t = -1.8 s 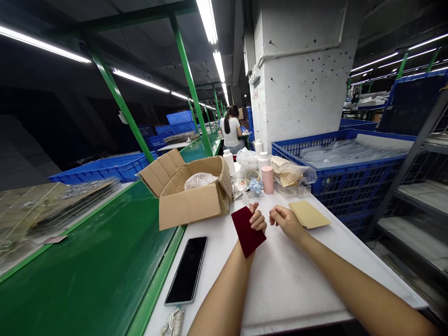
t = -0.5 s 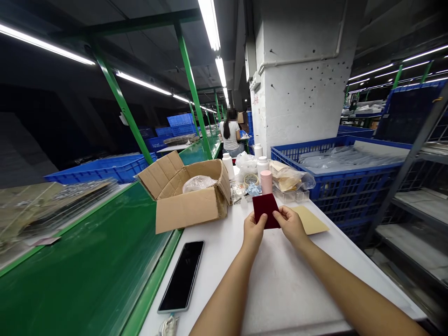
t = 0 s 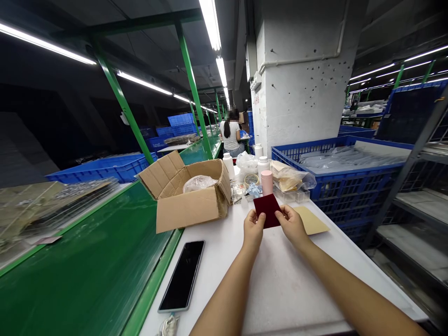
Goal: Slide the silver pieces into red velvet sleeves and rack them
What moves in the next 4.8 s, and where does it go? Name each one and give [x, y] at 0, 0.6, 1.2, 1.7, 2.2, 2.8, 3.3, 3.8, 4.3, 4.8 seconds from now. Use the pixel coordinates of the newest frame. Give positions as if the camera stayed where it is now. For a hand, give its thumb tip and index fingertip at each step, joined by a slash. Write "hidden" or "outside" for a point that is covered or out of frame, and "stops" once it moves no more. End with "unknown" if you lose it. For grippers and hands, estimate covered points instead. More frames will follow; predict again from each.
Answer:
red velvet sleeve with tan backing: [268, 211] [255, 225] [266, 233] [268, 231] [270, 232] [274, 236] stops
left hand: [265, 212]/[264, 211] [257, 208]/[260, 212] [270, 217]/[270, 221] [263, 212]/[276, 219] [264, 213]/[269, 220] [264, 218]/[267, 222] [264, 222]/[267, 220] stops
right hand: [274, 211]/[275, 213] [272, 214]/[269, 218] [274, 219]/[269, 220] [280, 217]/[277, 214] [277, 218]/[276, 217] stops

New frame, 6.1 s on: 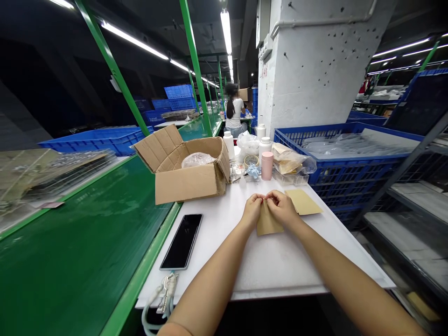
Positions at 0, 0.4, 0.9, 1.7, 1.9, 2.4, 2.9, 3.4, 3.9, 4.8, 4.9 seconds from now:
red velvet sleeve with tan backing: [268, 218] [268, 218] [269, 209] [263, 204] stops
right hand: [270, 200]/[266, 201] [270, 200]/[266, 201] [276, 196]/[272, 192] [273, 199]/[266, 201] [273, 200]/[266, 202] [273, 199]/[267, 199] [271, 200]/[266, 200] [272, 202]/[267, 204] stops

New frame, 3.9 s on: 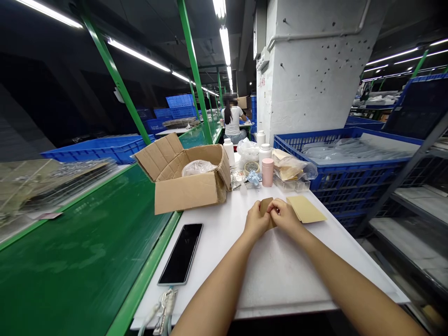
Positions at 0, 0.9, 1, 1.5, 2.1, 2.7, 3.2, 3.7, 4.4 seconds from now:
left hand: [268, 213]/[265, 212] [266, 213]/[265, 209] [267, 213]/[265, 210] [267, 213]/[265, 210] [268, 211]/[266, 207] [265, 210]/[264, 204] stops
right hand: [274, 210]/[269, 213] [272, 210]/[267, 212] [273, 210]/[267, 212] [273, 209]/[268, 211] [274, 208]/[268, 210] [272, 207]/[271, 202] [273, 208]/[269, 205] stops

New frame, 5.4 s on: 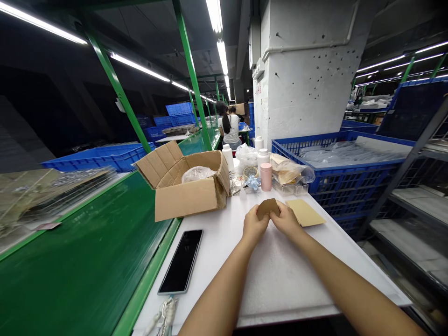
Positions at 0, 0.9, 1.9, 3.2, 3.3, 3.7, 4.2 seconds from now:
left hand: [266, 215]/[267, 209] [266, 216]/[266, 214] [267, 217]/[270, 223] [267, 217]/[269, 220] stops

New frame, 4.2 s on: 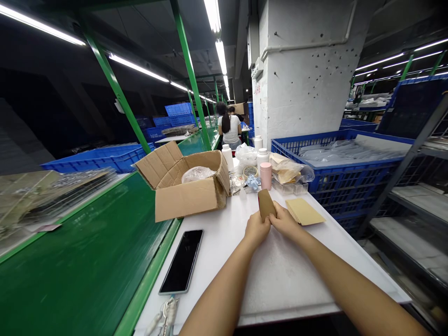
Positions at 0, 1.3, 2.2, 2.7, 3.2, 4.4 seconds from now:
left hand: [267, 218]/[269, 218] [267, 217]/[270, 215] [266, 222]/[271, 216] [267, 222]/[271, 215] [264, 221]/[267, 213] [273, 216]/[273, 195]
right hand: [272, 215]/[266, 207] [269, 208]/[272, 214] [277, 205]/[276, 207] [277, 205]/[276, 208] [277, 207]/[277, 209] [273, 211]/[274, 211]

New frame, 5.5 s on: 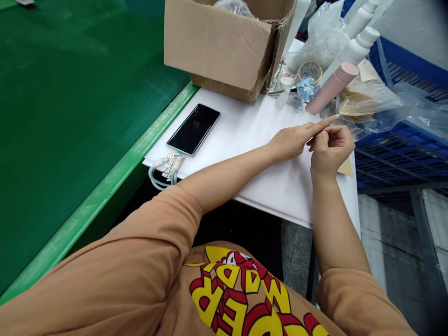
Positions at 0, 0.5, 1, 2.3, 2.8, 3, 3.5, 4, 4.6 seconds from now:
red velvet sleeve with tan backing: [316, 138] [316, 139] [318, 133] [312, 133] [310, 137] [309, 137] [310, 136] [310, 138] [306, 137]
left hand: [310, 139]/[337, 119] [309, 141]/[338, 120] [309, 140]/[332, 118] [311, 138]/[325, 119] [316, 129]/[327, 120] [315, 129]/[327, 122] [310, 138]/[327, 122] [309, 137]/[323, 124] [305, 140]/[321, 127]
right hand: [322, 133]/[321, 136] [321, 136]/[324, 139] [320, 135]/[323, 138] [315, 133]/[315, 134] [318, 130]/[317, 133] [318, 131]/[315, 134] [315, 131]/[314, 133] [315, 128]/[313, 131] [310, 131]/[308, 134]

